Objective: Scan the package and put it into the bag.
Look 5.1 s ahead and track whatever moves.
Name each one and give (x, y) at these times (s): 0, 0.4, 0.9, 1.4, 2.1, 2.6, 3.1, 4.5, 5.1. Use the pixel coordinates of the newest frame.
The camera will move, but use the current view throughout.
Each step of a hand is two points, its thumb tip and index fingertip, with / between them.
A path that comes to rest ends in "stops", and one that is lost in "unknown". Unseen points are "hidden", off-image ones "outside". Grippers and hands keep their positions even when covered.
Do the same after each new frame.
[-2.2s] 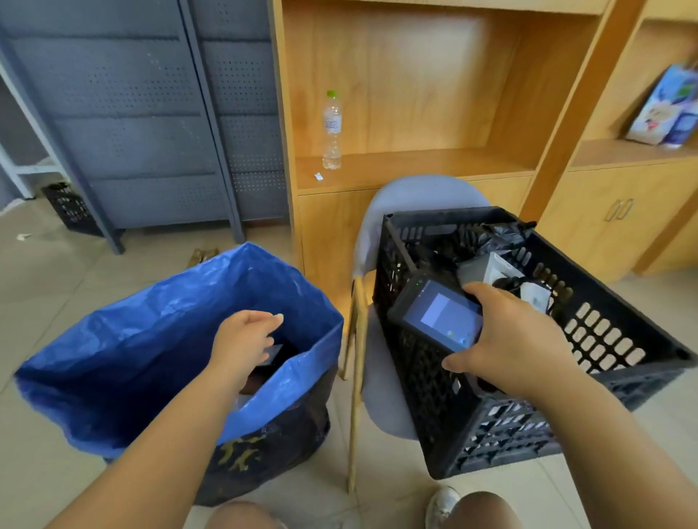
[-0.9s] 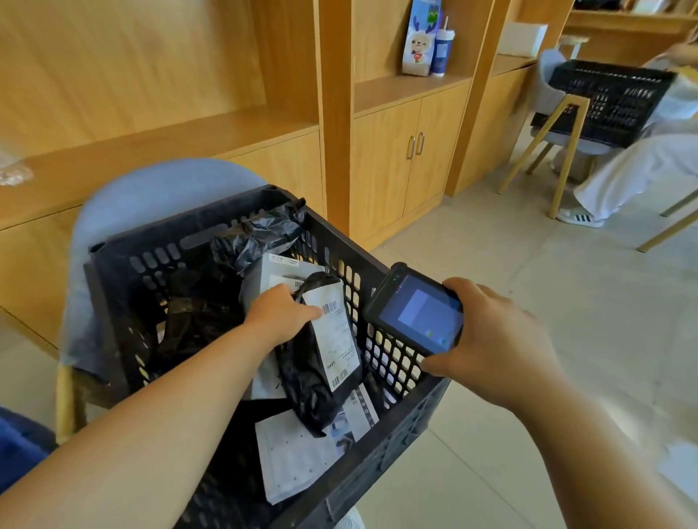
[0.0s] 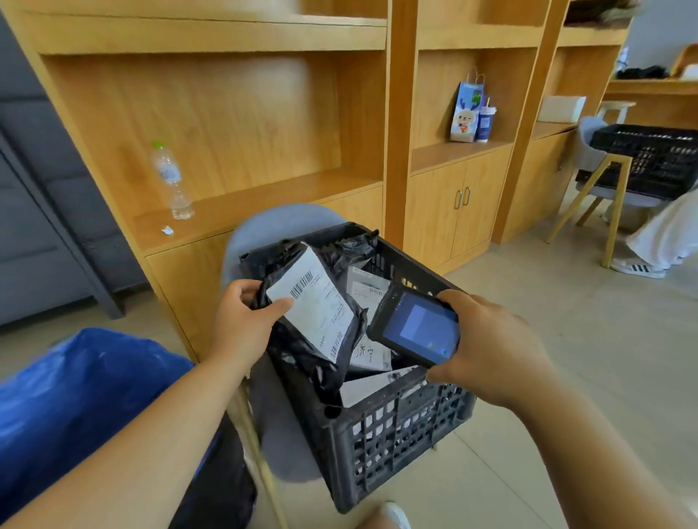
handheld barcode scanner: (417, 326) (401, 325) (358, 324) (221, 361) (380, 322) (416, 292) (407, 289) (390, 345) (375, 365)
long black plastic mailer: (311, 314) (275, 321) (220, 334) outside hidden hidden hidden hidden hidden
rectangular black wrapped parcel: (303, 296) (303, 296) (303, 296) (303, 296) (303, 296) (303, 296) (316, 301) (279, 364) (230, 328)
left hand: (290, 295)/(264, 283) (266, 298)/(233, 293) (202, 310)/(175, 309) outside (273, 332)/(272, 337) (324, 330)/(317, 305) (307, 306)/(307, 309) (254, 375)/(223, 365) (206, 363)/(149, 326)
right hand: (423, 370)/(434, 295) (410, 376)/(417, 286) (368, 374)/(379, 282) (231, 420)/(241, 316) (384, 371)/(399, 295) (422, 322)/(432, 272) (410, 318)/(420, 269) (393, 401)/(411, 321) (383, 416)/(395, 336)

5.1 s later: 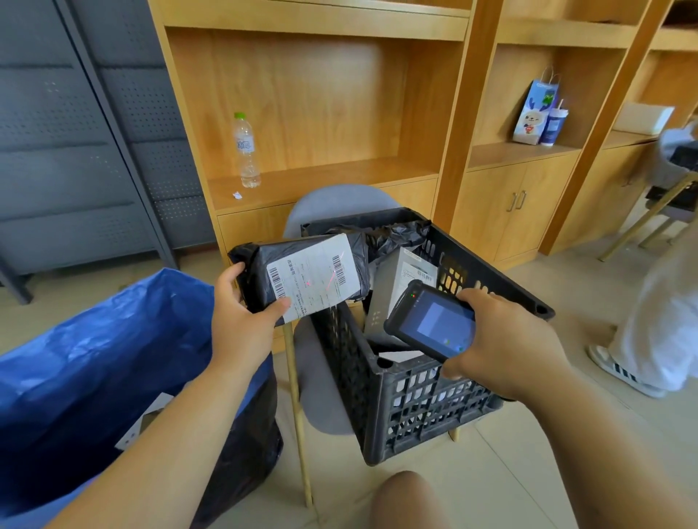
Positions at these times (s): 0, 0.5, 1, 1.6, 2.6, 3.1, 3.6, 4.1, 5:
handheld barcode scanner: (434, 323) (394, 317) (304, 325) (449, 291) (479, 277) (489, 280) (502, 279) (502, 259) (370, 273)
rectangular black wrapped parcel: (305, 276) (255, 286) (123, 381) hidden hidden hidden hidden hidden hidden
tall gray box: (399, 290) (399, 290) (399, 290) (399, 290) (411, 296) (414, 298) (418, 282) (385, 226) (256, 267)
left hand: (285, 300)/(243, 262) (230, 306)/(189, 284) (139, 363)/(117, 367) (331, 303)/(323, 311) (416, 312)/(406, 304) (433, 307)/(395, 285) (426, 285)/(396, 263) (390, 259)/(355, 209) (251, 301)/(205, 264)
right hand: (438, 366)/(455, 301) (393, 367)/(414, 302) (306, 375)/(321, 296) (444, 335)/(470, 272) (475, 305)/(496, 263) (484, 306)/(505, 266) (498, 308)/(521, 266) (498, 297)/(525, 247) (367, 321)/(393, 246)

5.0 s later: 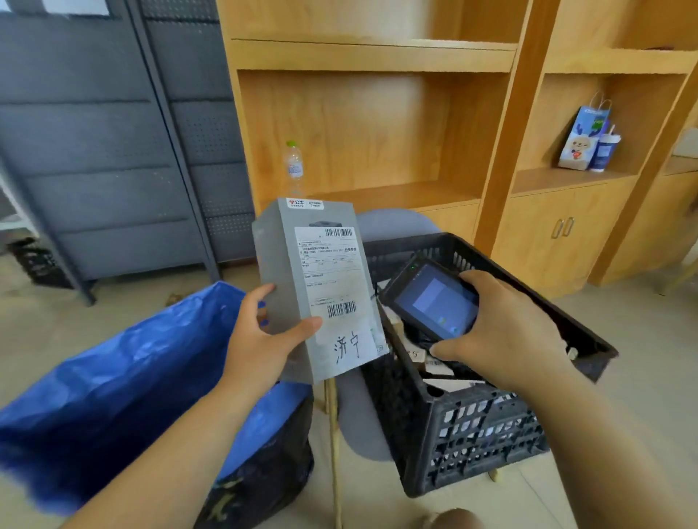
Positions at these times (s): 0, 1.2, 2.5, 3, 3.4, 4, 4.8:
handheld barcode scanner: (432, 300) (545, 305) (505, 295) (513, 303) (519, 305) (542, 305) (526, 334)
small brown cardboard box: (395, 318) (395, 318) (406, 335) (418, 343) (429, 343) (456, 294) (402, 273)
left hand: (316, 319)/(275, 283) (423, 306)/(417, 311) (411, 332)/(413, 312) (405, 334)/(430, 313) (439, 351)/(431, 322) (446, 308)/(424, 277) (405, 296)/(370, 272)
right hand: (429, 347)/(455, 275) (541, 347)/(567, 297) (502, 323)/(521, 281) (509, 330)/(531, 290) (515, 330)/(537, 291) (538, 334)/(565, 290) (525, 379)/(549, 315)

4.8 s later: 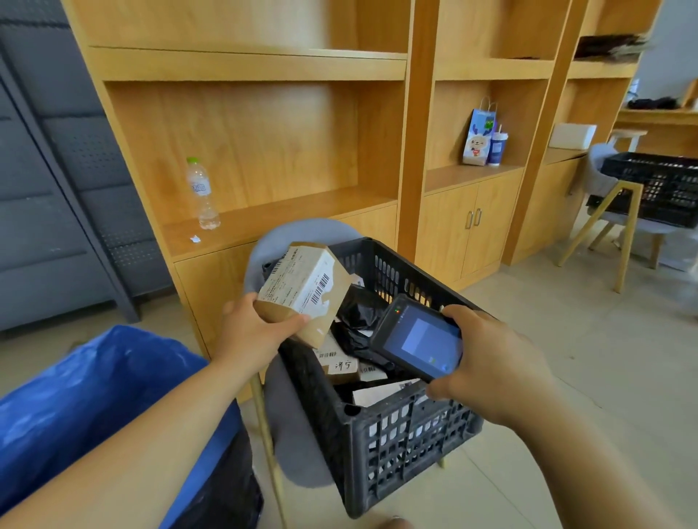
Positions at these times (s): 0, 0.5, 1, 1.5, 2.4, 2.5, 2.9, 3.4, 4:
handheld barcode scanner: (420, 339) (354, 348) (266, 372) (378, 337) (428, 278) (424, 276) (437, 282) (463, 293) (461, 326)
small brown cardboard box: (304, 292) (245, 329) (62, 451) hidden hidden hidden hidden hidden hidden
crumpled black plastic mailer: (361, 307) (361, 307) (361, 307) (361, 307) (362, 300) (360, 301) (367, 300) (382, 313) (346, 297)
left hand: (309, 316)/(273, 296) (237, 351)/(201, 331) (77, 442)/(39, 443) (227, 390)/(221, 396) (359, 325)/(366, 295) (355, 326)/(366, 299) (356, 293)/(366, 290) (346, 291)/(369, 301) (333, 312)/(308, 297)
right hand: (422, 386)/(438, 317) (355, 401)/(375, 314) (269, 427)/(284, 339) (378, 386)/(398, 306) (432, 299)/(440, 266) (427, 296)/(436, 263) (440, 302)/(449, 265) (462, 323)/(477, 272) (460, 365)/(482, 292)

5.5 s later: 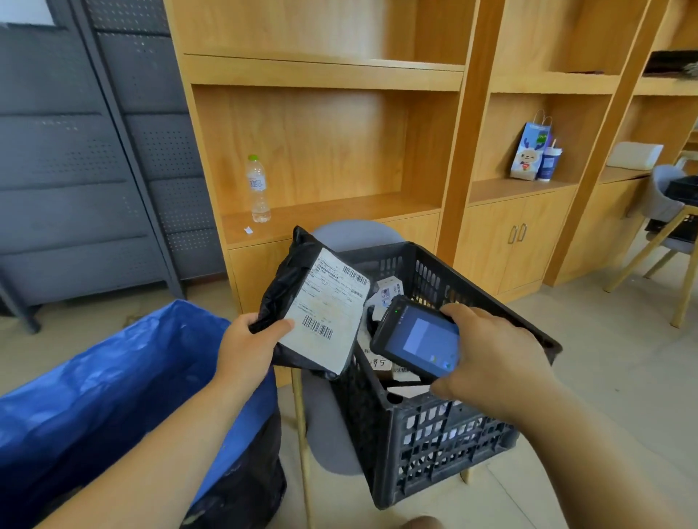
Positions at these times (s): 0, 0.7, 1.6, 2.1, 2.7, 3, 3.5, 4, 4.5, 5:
handheld barcode scanner: (418, 339) (347, 337) (476, 295) (451, 297) (475, 296) (495, 301) (508, 319) (520, 319) (386, 298) (302, 316)
flat black plastic mailer: hidden hidden (407, 333) (399, 345) (406, 316) (406, 317) (415, 317) (410, 308) (293, 281) (142, 424)
left hand: (288, 319)/(279, 318) (196, 368)/(191, 374) (397, 316)/(390, 317) (393, 319)/(379, 319) (401, 292)/(401, 287) (402, 284)/(397, 277) (404, 279)/(404, 279) (394, 264)/(392, 269) (247, 252)/(242, 258) (156, 344)/(145, 336)
right hand: (426, 384)/(438, 316) (352, 382)/(362, 309) (482, 318)/(491, 283) (457, 312)/(463, 283) (483, 311)/(490, 281) (501, 321)/(512, 278) (516, 347)/(528, 296) (526, 351)/(541, 294) (388, 338)/(406, 265) (308, 362)/(319, 294)

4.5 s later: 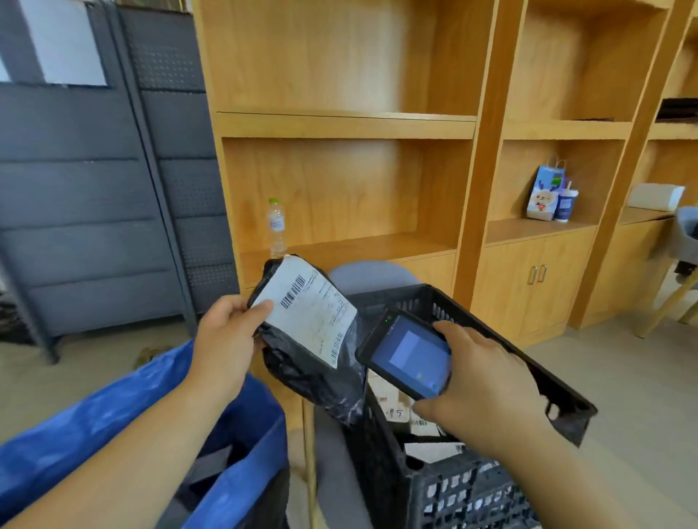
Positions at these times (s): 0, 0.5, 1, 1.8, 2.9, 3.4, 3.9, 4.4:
handheld barcode scanner: (407, 356) (319, 370) (482, 368) (530, 377) (545, 376) (510, 380) (489, 399) (477, 398)
flat black plastic mailer: (311, 333) (149, 478) hidden hidden hidden hidden hidden hidden
flat white printed box: (433, 452) (433, 452) (433, 452) (455, 467) (462, 394) (391, 382) (390, 397) (390, 397)
left hand: (267, 302)/(262, 309) (171, 391)/(161, 382) (344, 373)/(337, 379) (448, 470)/(436, 438) (435, 398)/(442, 371) (352, 393)/(366, 362) (373, 410)/(378, 392) (357, 393)/(354, 389)
right hand: (409, 400)/(427, 321) (324, 422)/(337, 348) (481, 418)/(500, 343) (542, 409)/(548, 364) (554, 412)/(568, 364) (509, 433)/(534, 357) (489, 451)/(516, 365) (479, 443)/(498, 366)

